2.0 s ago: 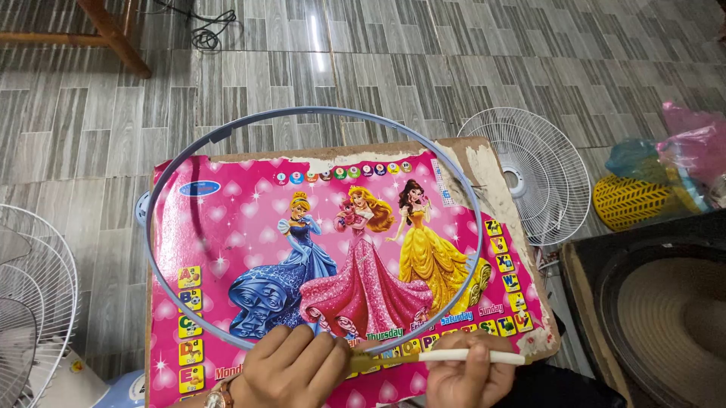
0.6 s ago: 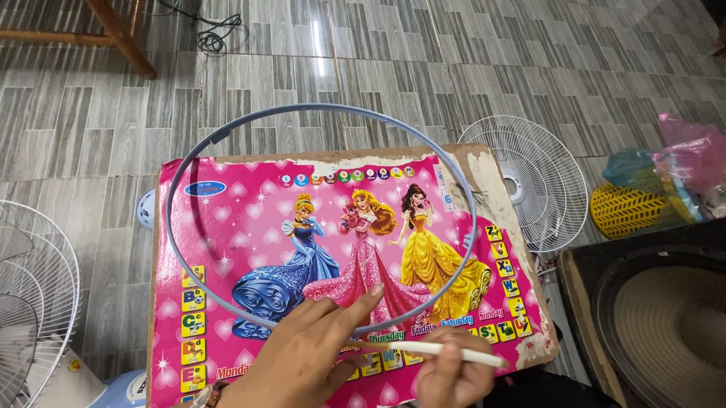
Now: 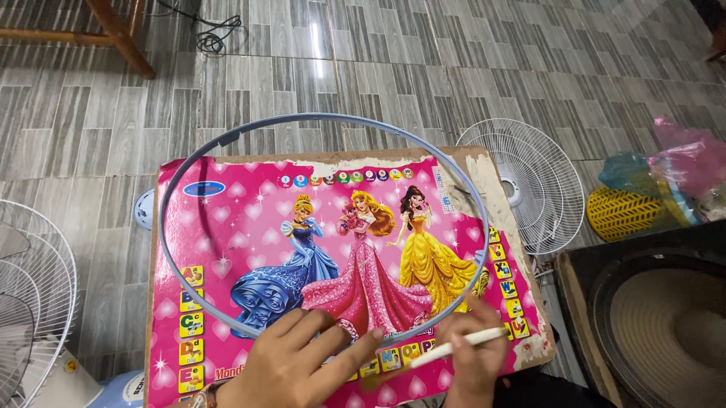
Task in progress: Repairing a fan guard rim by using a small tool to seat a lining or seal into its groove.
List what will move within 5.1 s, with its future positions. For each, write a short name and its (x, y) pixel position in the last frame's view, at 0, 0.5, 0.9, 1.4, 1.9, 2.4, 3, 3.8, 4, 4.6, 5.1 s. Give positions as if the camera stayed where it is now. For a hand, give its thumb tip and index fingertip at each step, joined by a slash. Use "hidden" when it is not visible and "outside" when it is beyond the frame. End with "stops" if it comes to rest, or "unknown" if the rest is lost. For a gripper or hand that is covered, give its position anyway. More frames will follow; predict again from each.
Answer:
blue plastic fan guard rim: (324, 230) (331, 245) (332, 237) (335, 239) (340, 240) (336, 237) (335, 237) (335, 242) (335, 241) (335, 235) (329, 234)
small white-handled brass brush: (437, 354) (417, 335) (433, 345) (478, 352) (479, 356) (464, 358) (443, 363) (443, 377) (475, 363) (445, 369) (435, 363)
left hand: (367, 349)/(376, 329) (347, 384)/(369, 381) (341, 357)/(398, 340) (320, 342)/(400, 336) (314, 342)/(402, 344) (318, 340)/(395, 338) (322, 344)/(396, 342) (316, 347)/(392, 347) (322, 351)/(386, 341) (327, 346)/(392, 341) (341, 339)/(384, 338)
right hand: (451, 337)/(466, 294) (434, 328)/(449, 321) (440, 346)/(452, 320) (535, 356)/(518, 342) (532, 362)/(529, 342) (518, 363)/(516, 347) (502, 373)/(500, 352) (504, 378)/(500, 366) (539, 373)/(530, 356) (502, 378)/(499, 365) (495, 369)/(492, 359)

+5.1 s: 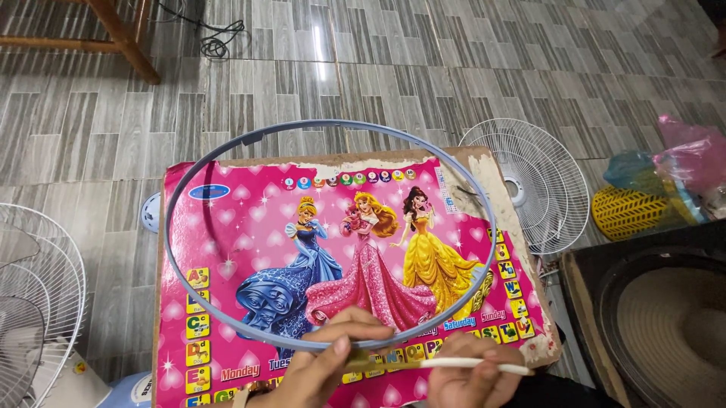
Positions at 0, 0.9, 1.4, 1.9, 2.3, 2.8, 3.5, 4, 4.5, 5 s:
small white-handled brass brush: (438, 363) (452, 357) (488, 359) (477, 348) (464, 353) (451, 358) (474, 353) (446, 357) stops
right hand: (498, 368)/(495, 358) (508, 356)/(503, 343) (543, 360)/(530, 355) (527, 351)/(523, 344) (517, 359)/(515, 346) (510, 361)/(508, 351) (531, 360)/(525, 346) (507, 361)/(506, 345) stops

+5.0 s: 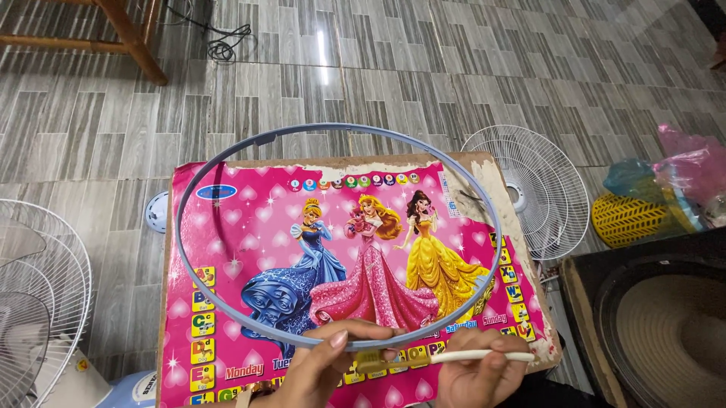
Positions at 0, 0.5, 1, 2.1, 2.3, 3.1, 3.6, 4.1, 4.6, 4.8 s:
small white-handled brass brush: (444, 357) (448, 356) (448, 349) (479, 331) (447, 347) (460, 346) (493, 345) (442, 363) (489, 341) (458, 355)
left hand: (342, 336)/(386, 336) (341, 334)/(386, 336) (339, 335)/(384, 335) (336, 339)/(380, 338) (336, 340)/(379, 339) (343, 340)/(386, 341) (337, 351)/(380, 339) (352, 343)/(391, 339) stops
right hand: (505, 358)/(505, 347) (509, 357)/(507, 344) (503, 349)/(504, 339) (517, 335)/(514, 322) (498, 341)/(497, 329) (505, 340)/(505, 343) (540, 351)/(533, 342) (508, 370)/(499, 357) (533, 350)/(526, 340) (517, 356)/(510, 346)

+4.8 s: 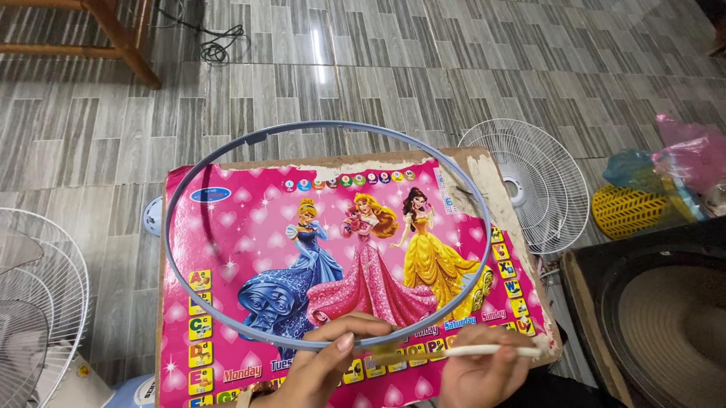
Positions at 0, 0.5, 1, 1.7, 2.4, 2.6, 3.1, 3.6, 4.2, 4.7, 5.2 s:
blue plastic fan guard rim: (328, 235) (330, 233) (327, 231) (316, 238) (315, 237) (316, 237) (312, 238) (314, 237) stops
small white-handled brass brush: (456, 351) (482, 332) (445, 352) (477, 343) (423, 349) (474, 340) (469, 342) (449, 349) (459, 341) (436, 343) (456, 339)
left hand: (349, 338)/(387, 336) (349, 336)/(387, 333) (348, 336)/(384, 334) (314, 336)/(380, 327) (322, 324)/(395, 317) (318, 322)/(393, 320) (315, 321)/(394, 329) (315, 319)/(395, 329) (314, 319)/(393, 329) (314, 313)/(392, 324) (317, 313)/(393, 324)
right hand: (515, 351)/(508, 341) (523, 337)/(517, 329) (504, 354)/(500, 341) (526, 348)/(517, 333) (483, 353)/(477, 342) (523, 339)/(510, 335) (518, 347)/(507, 337) (501, 346)/(492, 340) (513, 338)/(501, 330) (495, 336)/(484, 327) (508, 335)/(497, 327)

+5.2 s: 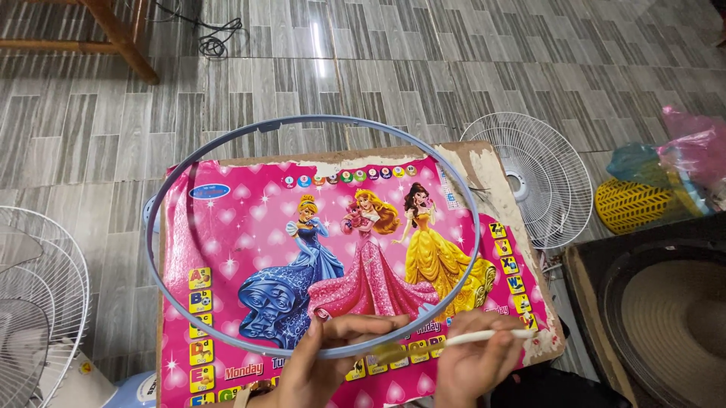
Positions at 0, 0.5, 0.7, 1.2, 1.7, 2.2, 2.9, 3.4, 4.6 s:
small white-handled brass brush: (456, 340) (462, 336) (428, 352) (432, 345) (455, 338) (460, 356) (424, 354) (473, 340) (464, 331)
left hand: (313, 317)/(391, 327) (322, 322)/(391, 327) (360, 342)/(389, 328) (350, 343)/(393, 333) (324, 332)/(400, 320) (330, 331)/(402, 323) (329, 334)/(395, 323) (329, 332)/(396, 324) (352, 332)/(390, 329)
right hand: (509, 336)/(497, 328) (512, 334)/(500, 333) (482, 344)/(474, 339) (484, 350)/(478, 341) (505, 328)/(489, 324) (515, 342)/(497, 342) (479, 349)/(466, 339) (526, 336)/(509, 329) (515, 328)/(501, 326)

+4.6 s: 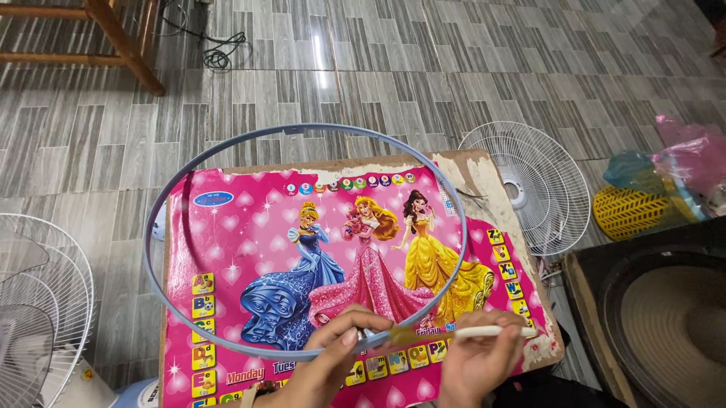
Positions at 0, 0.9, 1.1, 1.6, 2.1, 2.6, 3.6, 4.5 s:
blue plastic fan guard rim: (306, 240) (303, 241) (301, 240) (302, 239) (309, 223) (305, 200) (305, 209) (315, 238)
small white-handled brass brush: (463, 332) (432, 348) (472, 324) (470, 324) (485, 318) (436, 326) (446, 319) (440, 350)
left hand: (352, 332)/(389, 329) (345, 331)/(395, 321) (341, 328)/(393, 322) (344, 327)/(395, 322) (390, 335)/(403, 313) (356, 291)/(396, 298) (350, 299)/(399, 289) (334, 336)/(405, 326)
right hand: (513, 329)/(499, 327) (488, 333)/(474, 333) (519, 326)/(505, 320) (516, 323)/(501, 318) (529, 313)/(520, 316) (462, 323)/(470, 339) (471, 318)/(478, 330) (490, 344)/(471, 339)

